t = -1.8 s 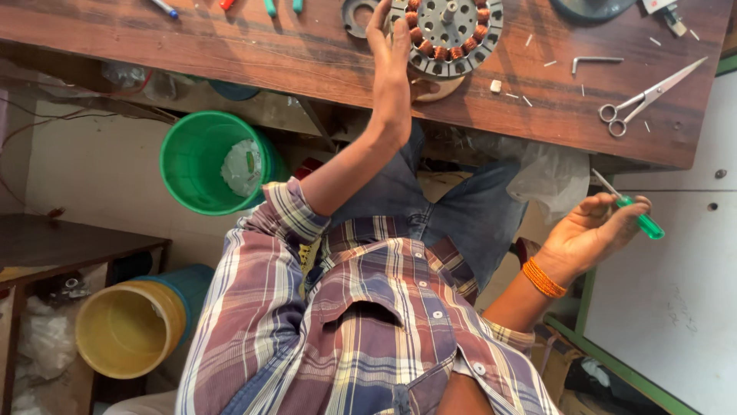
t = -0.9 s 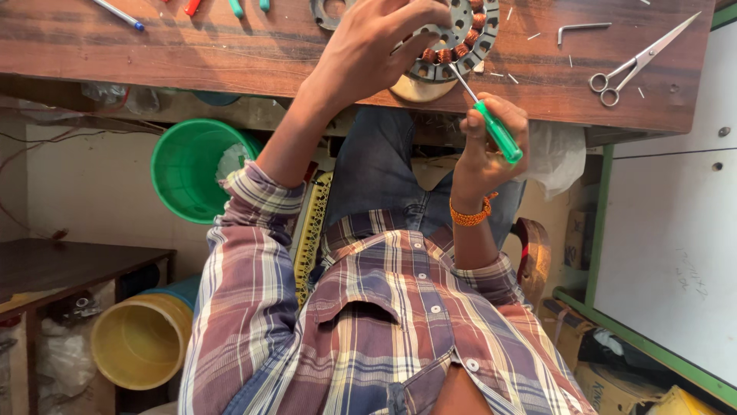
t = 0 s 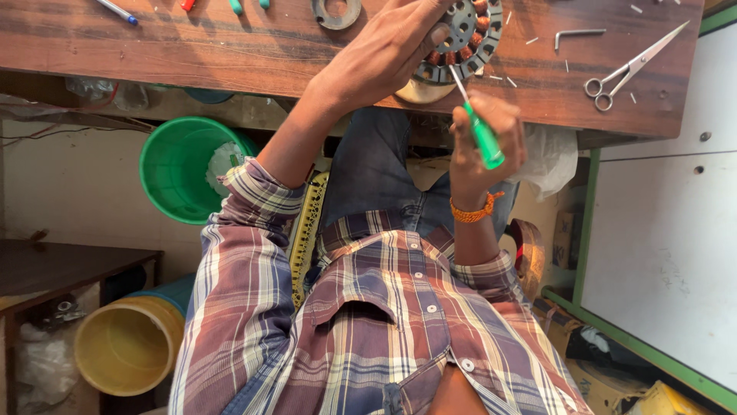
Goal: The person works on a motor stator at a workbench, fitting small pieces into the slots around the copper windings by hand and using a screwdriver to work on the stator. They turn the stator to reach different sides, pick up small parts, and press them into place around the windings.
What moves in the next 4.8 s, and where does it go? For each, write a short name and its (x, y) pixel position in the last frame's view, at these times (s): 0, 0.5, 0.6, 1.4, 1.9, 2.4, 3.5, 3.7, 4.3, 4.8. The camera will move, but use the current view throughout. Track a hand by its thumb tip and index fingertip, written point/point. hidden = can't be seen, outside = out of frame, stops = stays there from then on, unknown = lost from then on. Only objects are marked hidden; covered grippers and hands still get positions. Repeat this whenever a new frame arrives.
motor stator with copper windings: (454, 30) (455, 28) (455, 27) (455, 10) (455, 16) (449, 18) (430, 14) (430, 14) (414, 11) (413, 4)
green-handled screwdriver: (477, 122) (505, 105) (511, 117) (512, 98) (499, 99) (578, 105) (485, 41) stops
left hand: (437, 34)/outside (437, 36)/outside (431, 54)/(480, 12) (451, 41)/outside (435, 25)/outside (454, 52)/outside unknown
right hand: (453, 107)/(476, 100) (481, 98)/(498, 87) (498, 115)/(515, 101) (498, 91)/(509, 80) (477, 91)/(496, 78) (575, 100)/(571, 95) (504, 57)/(494, 26) (528, 45)/(521, 35) (516, 43)/(516, 28) (523, 35)/(522, 20)

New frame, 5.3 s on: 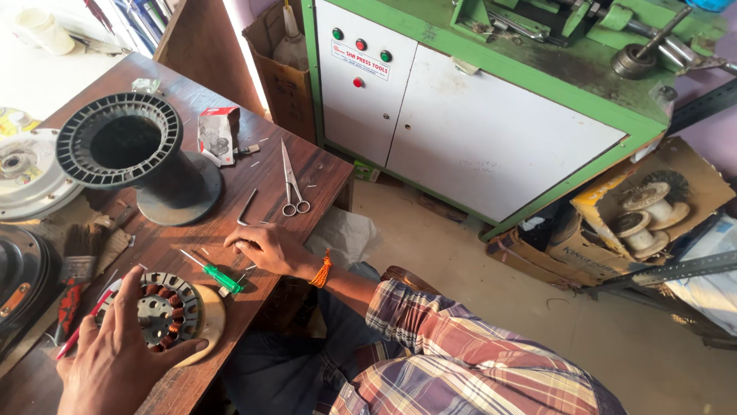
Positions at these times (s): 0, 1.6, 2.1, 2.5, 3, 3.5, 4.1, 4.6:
motor stator with copper windings: (155, 314) (158, 320) (158, 313) (159, 317) (172, 310) (160, 336) (143, 376) (221, 309)
left hand: (200, 348)/(132, 268) (195, 354)/(161, 279) (187, 353)/(156, 266) (187, 363)/(159, 283) (209, 344)/(163, 264) unknown
right hand: (232, 242)/(225, 239) (704, 32)/outside unknown

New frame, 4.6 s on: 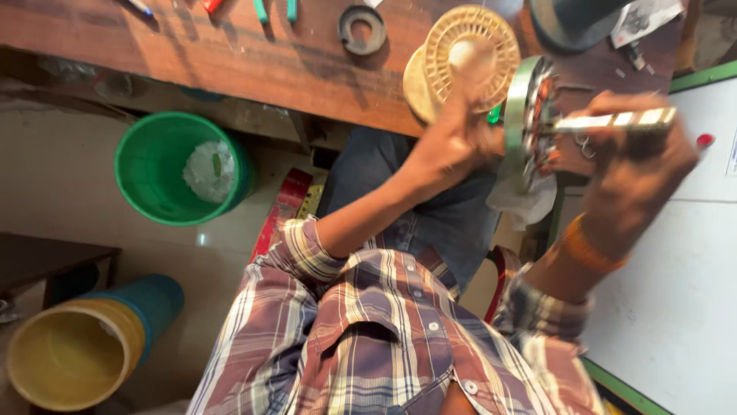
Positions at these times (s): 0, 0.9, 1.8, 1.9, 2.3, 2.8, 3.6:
motor stator with copper windings: (539, 124) (481, 47) (481, 47) (476, 40) (450, 41) (444, 40) (458, 39)
left hand: (474, 131)/(481, 44) (354, 160)/(372, 162) (403, 30)/outside (400, 12)/outside outside outside outside
right hand: (581, 125)/(596, 109) (525, 69)/outside (526, 244)/(523, 239) (522, 240)/(519, 235) (505, 236)/(506, 228) stops

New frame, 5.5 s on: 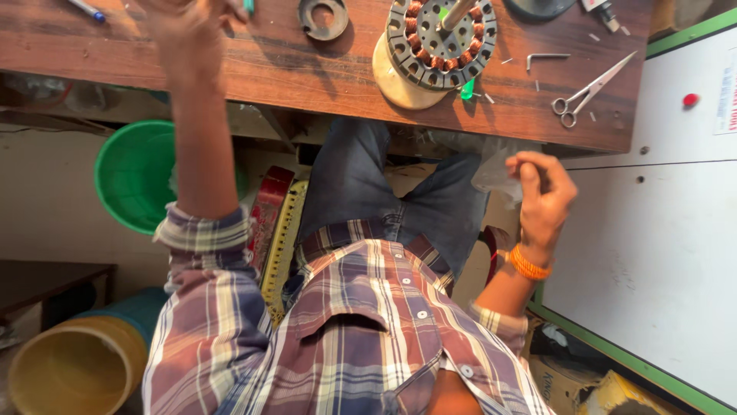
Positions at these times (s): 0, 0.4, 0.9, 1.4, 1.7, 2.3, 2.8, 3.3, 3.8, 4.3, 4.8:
left hand: outside (67, 94)/(140, 106) (214, 134)/(286, 140) (273, 151)/(339, 161) (283, 158)/(346, 166) (328, 102)/(357, 125) (301, 132)/(358, 150) (373, 112)/(373, 116) (432, 98)/(436, 44) (434, 101)/(426, 60) (453, 90)/(466, 50)
right hand: (526, 162)/(519, 159) (446, 30)/(473, 35) (500, 29)/(504, 31) (441, 34)/(465, 37) (446, 41)/(459, 36) (444, 24)/(462, 23) (449, 24)/(459, 27) (508, 60)/(508, 55) (514, 76)/(514, 79) (526, 79)/(527, 76) (532, 74)/(534, 72)

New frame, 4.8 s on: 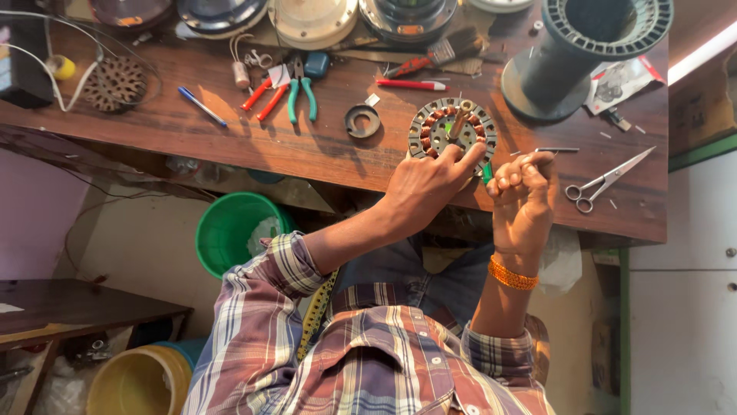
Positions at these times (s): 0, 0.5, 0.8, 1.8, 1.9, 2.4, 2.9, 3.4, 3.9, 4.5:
left hand: (465, 177)/(472, 148) (443, 171)/(461, 128) (445, 172)/(464, 119) (437, 174)/(436, 168) (429, 175)/(427, 171) (427, 178)/(417, 179) (410, 194)/(408, 184) (373, 194)/(367, 206) (376, 189)/(370, 201) (408, 170)/(404, 174)
right hand: (527, 166)/(529, 164) (498, 172)/(496, 169) (481, 173)/(479, 171) (436, 181)/(438, 177) (429, 182)/(432, 177) (426, 186)/(426, 178) (419, 196)/(422, 187) (414, 199)/(416, 190) (415, 204)/(421, 193) (447, 189)/(450, 188)

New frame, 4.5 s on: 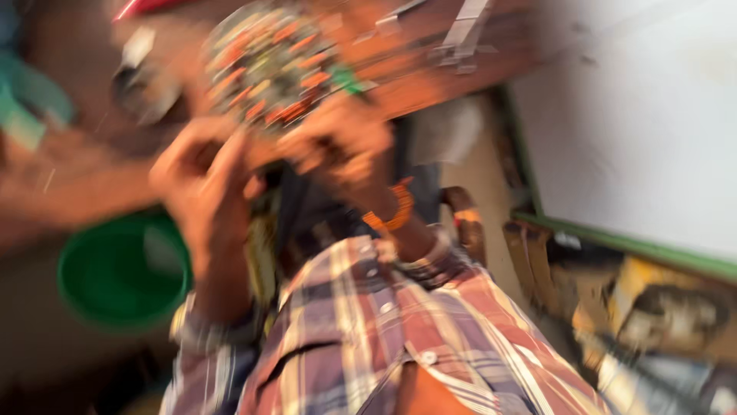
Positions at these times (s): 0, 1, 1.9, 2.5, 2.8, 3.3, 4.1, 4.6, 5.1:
motor stator with copper windings: (272, 69) (280, 68) (284, 72) (280, 70) (279, 68) (265, 49) (261, 37) (264, 36) (267, 29)
left hand: (236, 138)/(236, 145) (326, 98)/(310, 84) (332, 109)/(304, 77) (329, 110)/(301, 77) (319, 103)/(299, 78) (306, 83)/(296, 70) (300, 68)/(292, 53) (304, 64)/(295, 49) (308, 52)/(299, 35)
right hand: (297, 142)/(299, 138) (383, 74)/(393, 67) (338, 76)/(344, 75) (338, 72)/(344, 68) (329, 73)/(334, 69) (318, 70)/(312, 60) (314, 40)/(306, 34) (315, 41)/(314, 17) (343, 76)/(349, 55)

